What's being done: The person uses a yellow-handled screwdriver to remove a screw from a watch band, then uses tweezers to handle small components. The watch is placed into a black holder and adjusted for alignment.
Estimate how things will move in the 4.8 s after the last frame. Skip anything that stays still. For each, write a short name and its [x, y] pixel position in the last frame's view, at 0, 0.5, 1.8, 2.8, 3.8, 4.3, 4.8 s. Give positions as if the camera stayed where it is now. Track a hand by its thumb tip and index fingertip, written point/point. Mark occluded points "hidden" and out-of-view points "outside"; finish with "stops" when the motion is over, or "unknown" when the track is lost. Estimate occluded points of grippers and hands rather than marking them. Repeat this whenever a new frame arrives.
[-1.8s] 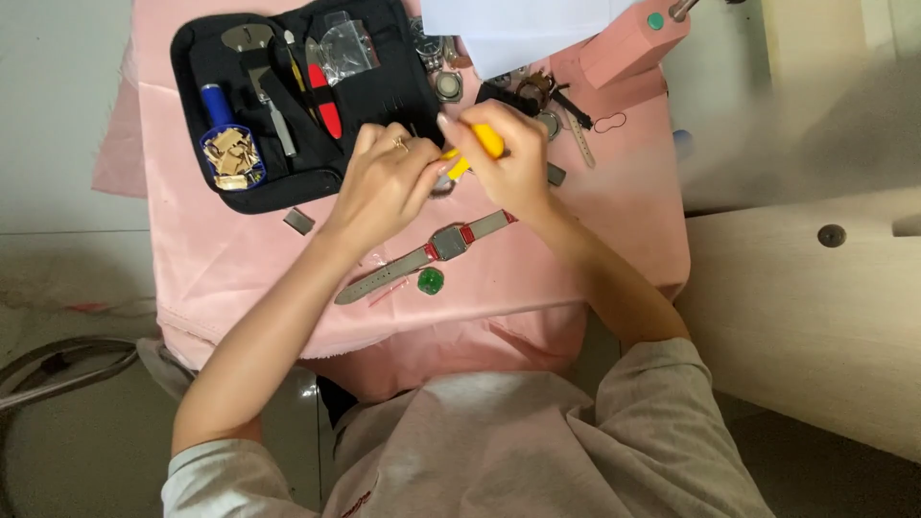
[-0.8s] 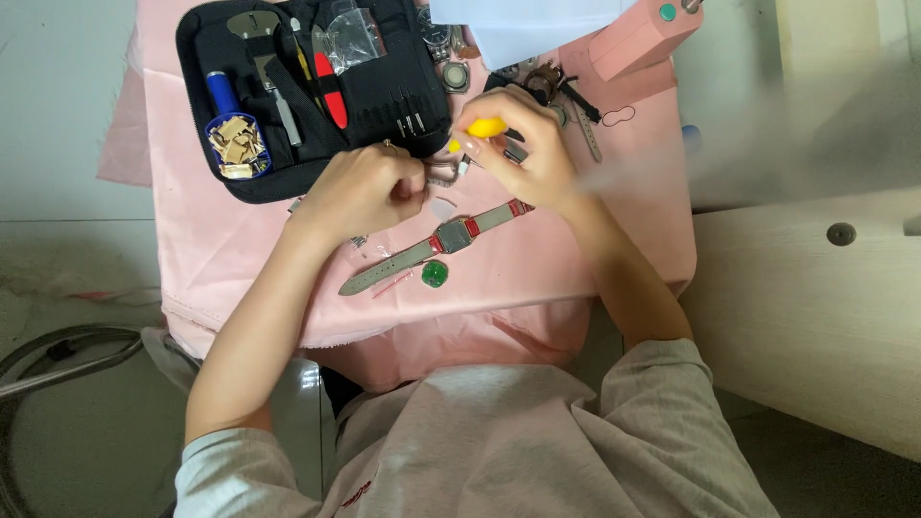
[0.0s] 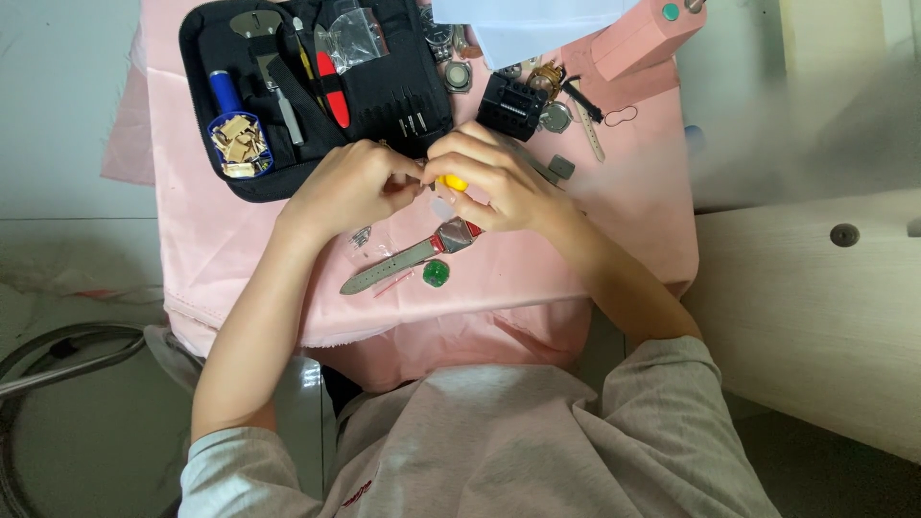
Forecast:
left hand: [417, 197]/[424, 190] [418, 196]/[409, 198] [421, 195]/[410, 197] [412, 194]/[390, 200] [413, 194]/[427, 191] stops
right hand: [441, 186]/[428, 180] [436, 197]/[420, 191] [441, 189]/[425, 181] [431, 193]/[415, 182] [441, 147]/[457, 156] [444, 145]/[462, 161] [443, 147]/[463, 162]

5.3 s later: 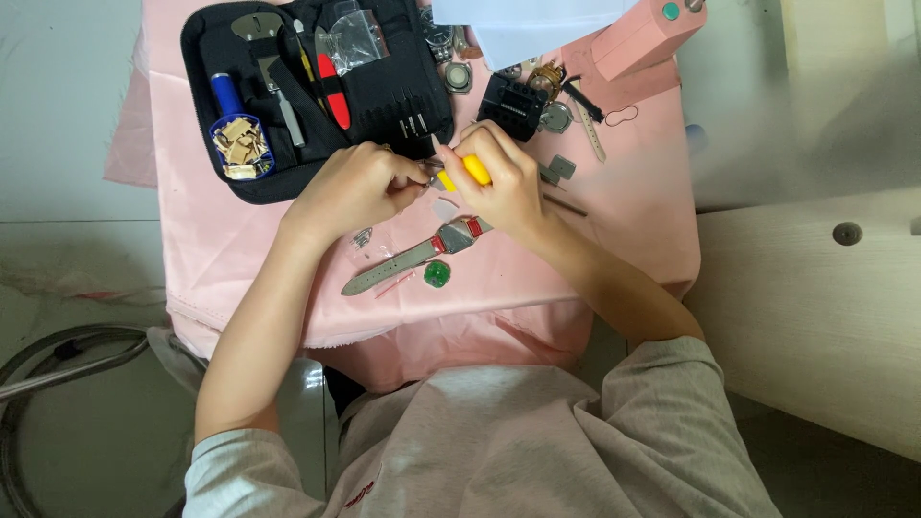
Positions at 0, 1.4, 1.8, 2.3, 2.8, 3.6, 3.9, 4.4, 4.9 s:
yellow-handled watch tool: [463, 173] [458, 178] [448, 178] [444, 174] [447, 176] stops
right hand: [440, 148]/[460, 160] [427, 165]/[435, 170] [430, 178]/[416, 162] [434, 182]/[424, 168] [431, 189]/[429, 174] stops

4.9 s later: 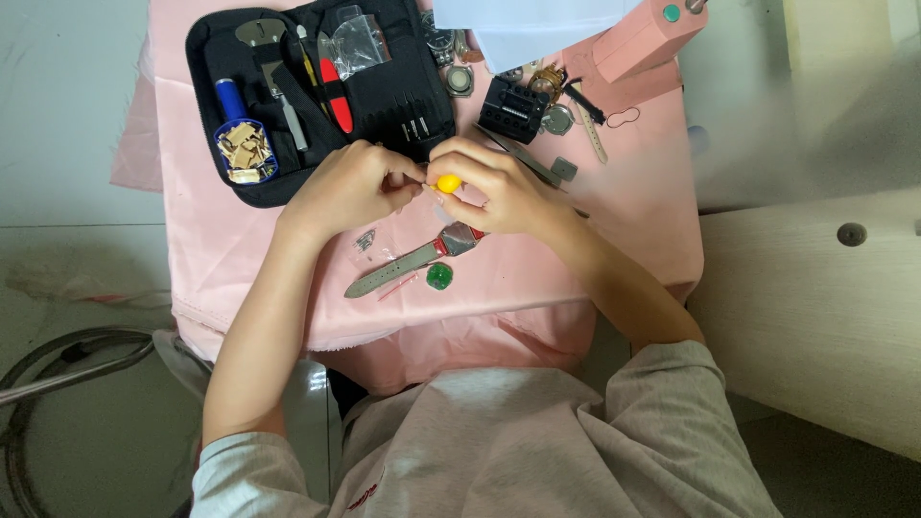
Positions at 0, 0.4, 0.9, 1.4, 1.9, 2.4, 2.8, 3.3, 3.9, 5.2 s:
yellow-handled watch tool: [448, 184] [445, 184] [440, 182] [449, 181] [460, 169] [456, 166] [456, 170] [458, 173] [465, 162] [454, 170]
silver metal link watch band: hidden hidden hidden hidden [427, 187] [422, 189] [422, 190] [420, 196] [394, 213] [384, 243]
left hand: [412, 198]/[426, 187] [410, 196]/[426, 187] [411, 197]/[426, 189] [412, 198]/[422, 190] [406, 205]/[417, 196] [399, 201]/[409, 195] [395, 204]/[409, 195] [400, 211]/[411, 199] [353, 203]/[359, 196] [403, 225]/[410, 211]
right hand: [437, 190]/[427, 181] [435, 188]/[427, 180] [423, 189]/[422, 181] [429, 189]/[427, 181] [439, 172]/[437, 163] [437, 167]/[435, 160] [434, 171]/[428, 161] [438, 176]/[430, 156] [440, 166]/[440, 142] [432, 159]/[440, 156]

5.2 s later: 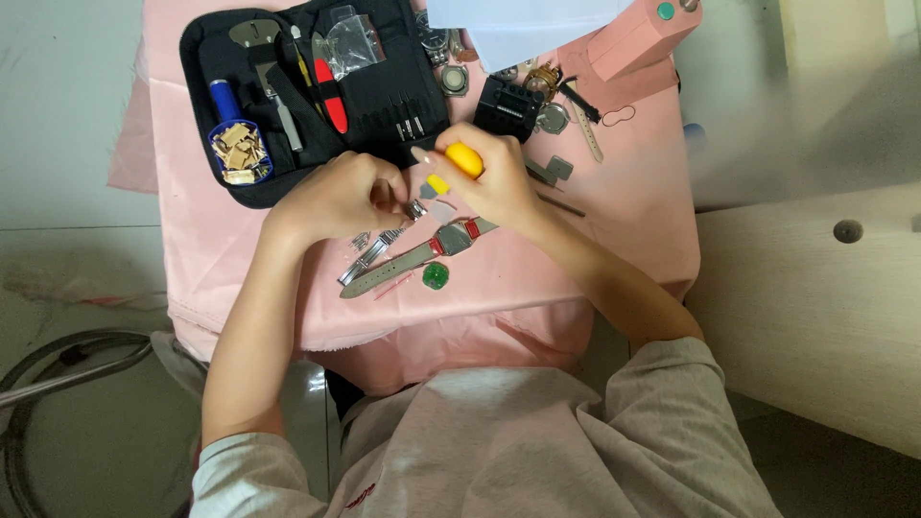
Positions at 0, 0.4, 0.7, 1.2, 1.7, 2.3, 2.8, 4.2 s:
silver metal link watch band: [383, 242] [410, 196] [412, 193] [419, 193] [421, 193] [420, 191] [424, 190] [415, 191]
left hand: [401, 224]/[408, 210] [396, 208]/[404, 192] [398, 211]/[404, 191] [414, 210]/[410, 197] [408, 209]/[411, 199] [403, 206]/[410, 200] [405, 207]/[410, 199] [404, 208]/[405, 190]
right hand: [429, 158]/[437, 155] [436, 161]/[438, 150] [442, 166]/[448, 151] [444, 178]/[447, 170] [439, 175]/[443, 170] [430, 165]/[439, 163] [436, 166]/[443, 162] [429, 168]/[413, 128]

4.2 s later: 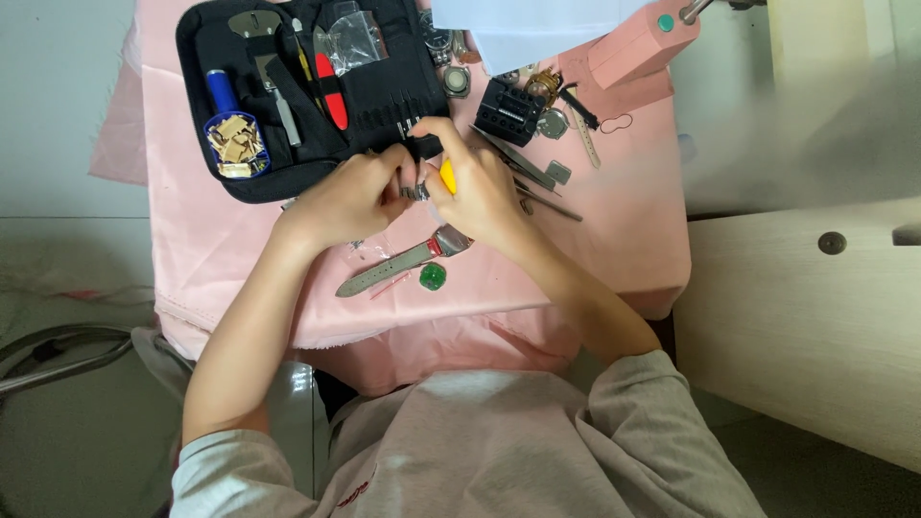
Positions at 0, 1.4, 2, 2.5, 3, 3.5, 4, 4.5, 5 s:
yellow-handled watch tool: [448, 177] [449, 177] [450, 184] [448, 190] [454, 182] [451, 184] [443, 197] hidden hidden
silver metal link watch band: [414, 191] [418, 196] [416, 196] [412, 200] [416, 198] [417, 197] [415, 200] [413, 200] [401, 204]
left hand: [404, 208]/[404, 190] [409, 207]/[425, 136] [415, 205]/[429, 168] [435, 208]/[441, 181] [444, 220]/[439, 186] [445, 222]/[434, 190] [440, 222]/[430, 194] [429, 211]/[432, 182] [427, 198]/[428, 194]
right hand: [430, 169]/[416, 129] [435, 167]/[419, 110] [446, 163]/[430, 123] [430, 165]/[416, 110] [444, 163]/[437, 109] [443, 162]/[430, 112] [434, 172]/[414, 133] [429, 168]/[408, 129] [385, 172]/[390, 103]

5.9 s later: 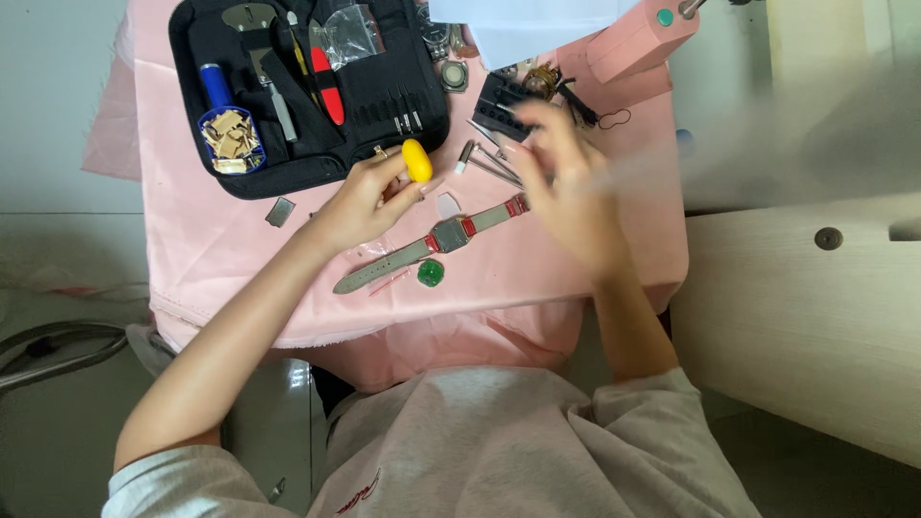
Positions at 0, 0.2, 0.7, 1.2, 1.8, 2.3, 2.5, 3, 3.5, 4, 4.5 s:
small metal hammer with white tip: [514, 181] [514, 181] [518, 181] [497, 159] [484, 177] stops
right hand: [508, 147]/[517, 117] [550, 200]/[569, 203] [552, 215]/[566, 203] [547, 197]/[541, 196] [545, 202]/[531, 215] [545, 202]/[530, 219] [536, 203]/[521, 220] [532, 200]/[516, 220] [528, 202]/[514, 223] stops

